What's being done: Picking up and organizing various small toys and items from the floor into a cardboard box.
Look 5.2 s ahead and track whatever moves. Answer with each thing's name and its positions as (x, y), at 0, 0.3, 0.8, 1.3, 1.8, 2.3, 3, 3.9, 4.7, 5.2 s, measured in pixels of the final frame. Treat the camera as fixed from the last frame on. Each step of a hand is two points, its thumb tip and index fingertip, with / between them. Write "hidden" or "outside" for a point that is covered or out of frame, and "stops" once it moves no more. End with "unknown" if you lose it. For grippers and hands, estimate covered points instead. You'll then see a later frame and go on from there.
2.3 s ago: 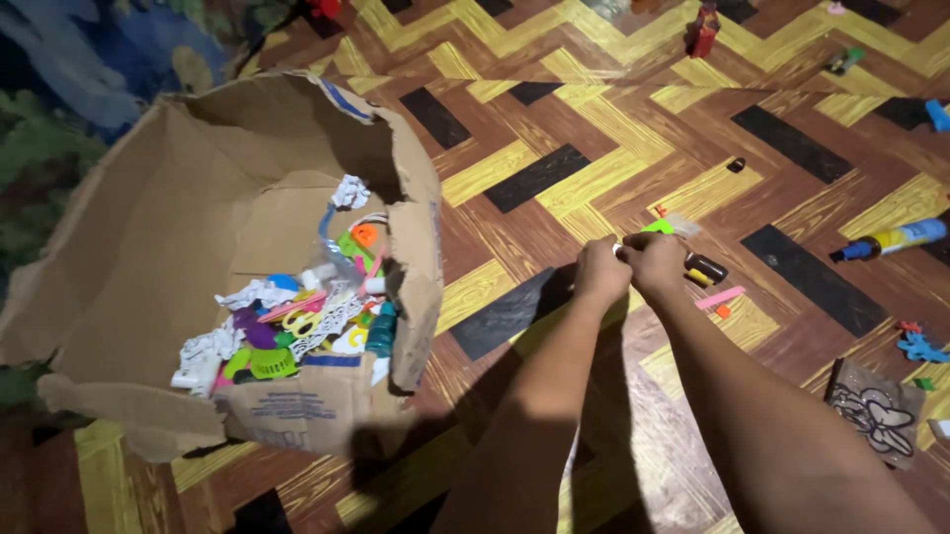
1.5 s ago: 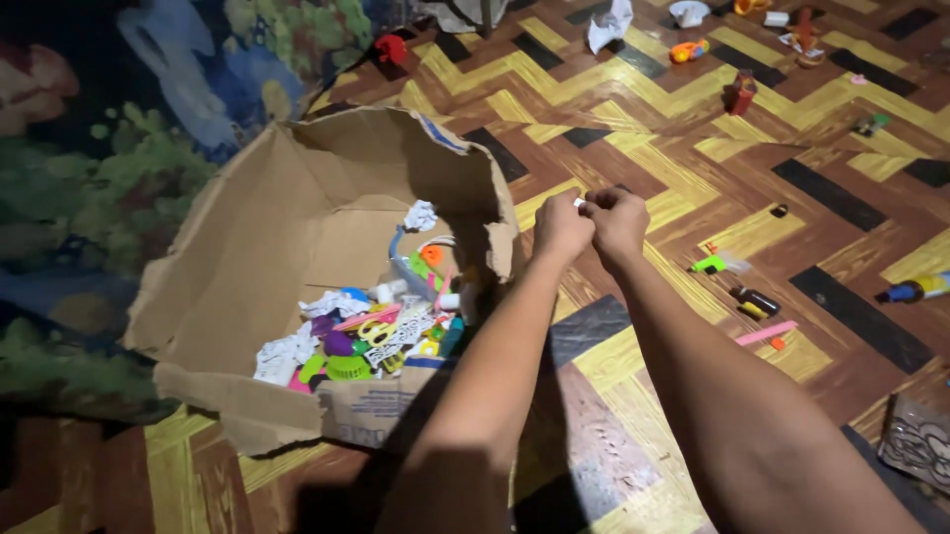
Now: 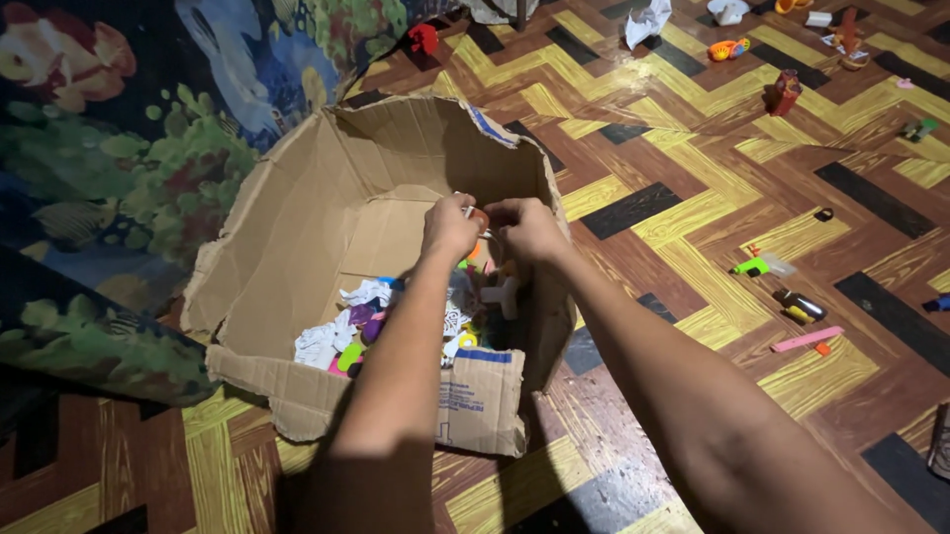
small orange toy piece: (822, 349) (822, 349) (822, 349) (822, 349) hidden hidden (843, 348) (767, 270) (569, 270) (437, 269)
left hand: (478, 220)/(470, 200) (473, 214)/(463, 186) (536, 187)/(542, 165) (708, 234)/(711, 222) (812, 290)/(816, 280) (819, 338)/(814, 316) (807, 363)/(814, 340) (751, 261)/(745, 260) (505, 215)/(504, 212) (430, 253)/(425, 254)
right hand: (500, 232)/(489, 212) (496, 232)/(488, 207) (537, 194)/(533, 179) (706, 237)/(708, 227) (808, 292)/(805, 290) (823, 344)/(819, 342) (841, 359)/(843, 348) (759, 275)/(758, 266) (518, 225)/(516, 213) (443, 267)/(440, 258)

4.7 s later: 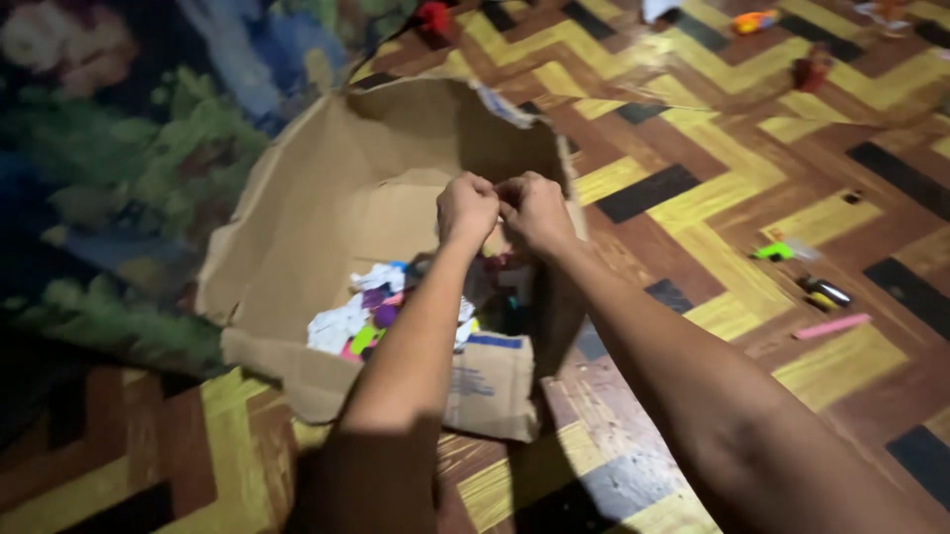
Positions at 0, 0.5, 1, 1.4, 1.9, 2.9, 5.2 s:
small orange toy piece: (554, 249) (416, 248) hidden hidden hidden hidden (419, 348)
left hand: (488, 193)/(488, 191) (414, 233)/(410, 234) (394, 241)/(390, 242) (391, 246)/(391, 238) (401, 249)/(402, 243) (391, 259)/(387, 254) (928, 315)/(882, 305)
right hand: (499, 203)/(498, 190) (423, 246)/(421, 237) (406, 264)/(407, 239) (403, 270)/(406, 234) (418, 265)/(423, 231) (425, 277)/(431, 249) (791, 303)/(821, 314)

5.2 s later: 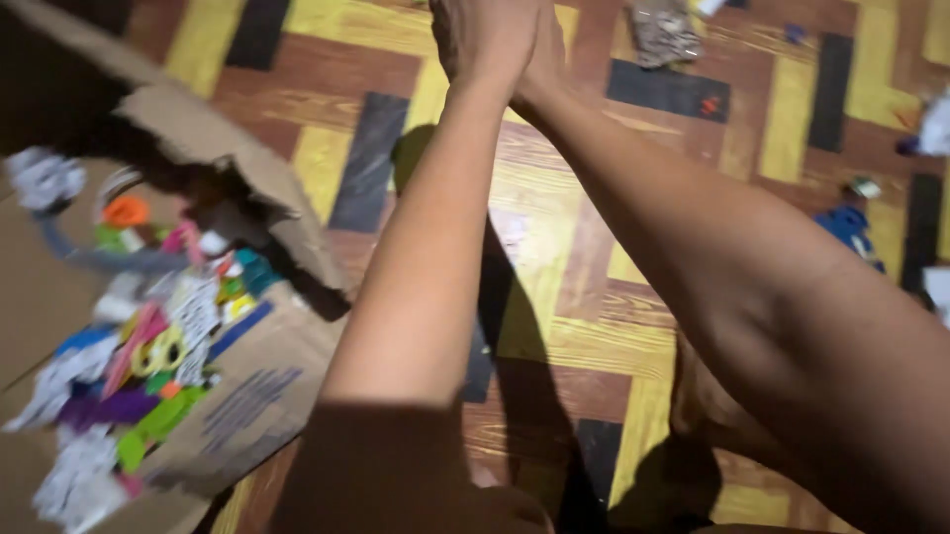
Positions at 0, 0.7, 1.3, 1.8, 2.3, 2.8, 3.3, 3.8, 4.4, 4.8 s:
blue rectangular plastic frame: hidden (767, 264) (767, 264) (749, 272) (751, 256) (731, 218) (721, 187) (642, 149) (443, 109) (184, 116)
left hand: outside (835, 200)/(826, 187) (807, 229)/(816, 209) (735, 243)/(731, 239) (748, 220)/(735, 213) (743, 182)/(735, 167) (728, 144)/(721, 141) (636, 108)/(629, 104) (415, 64)/(404, 77) (125, 69)/(127, 70)
right hand: (467, 37)/(495, 31) (803, 220)/(811, 224) (776, 248)/(776, 249) (784, 275)/(793, 291) (772, 271)/(777, 274) (747, 232)/(751, 238) (739, 202)/(745, 205) (668, 159)/(677, 167) (478, 98)/(496, 104) (232, 95)/(247, 100)

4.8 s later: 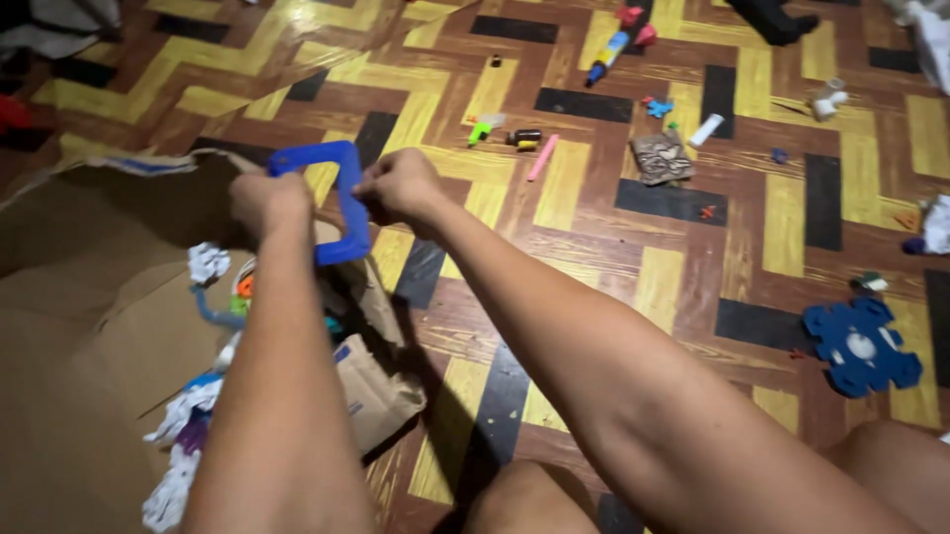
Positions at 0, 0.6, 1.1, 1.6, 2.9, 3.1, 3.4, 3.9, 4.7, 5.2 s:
blue rectangular plastic frame: (319, 203) (282, 320) (282, 320) hidden hidden hidden hidden hidden hidden hidden
small clear plastic piece: hidden hidden hidden hidden hidden hidden hidden hidden outside (927, 297)
left hand: (290, 173)/(289, 173) (220, 182)/(180, 171) (501, 118)/(497, 121) (774, 145)/(763, 145) (914, 323)/(903, 318) outside/(943, 337) outside outside outside (934, 288)/(933, 283)
right hand: (356, 189)/(365, 192) (275, 216)/(283, 174) (520, 162)/(525, 156) (768, 175)/(779, 181) (910, 331)/(906, 326) outside outside outside outside outside

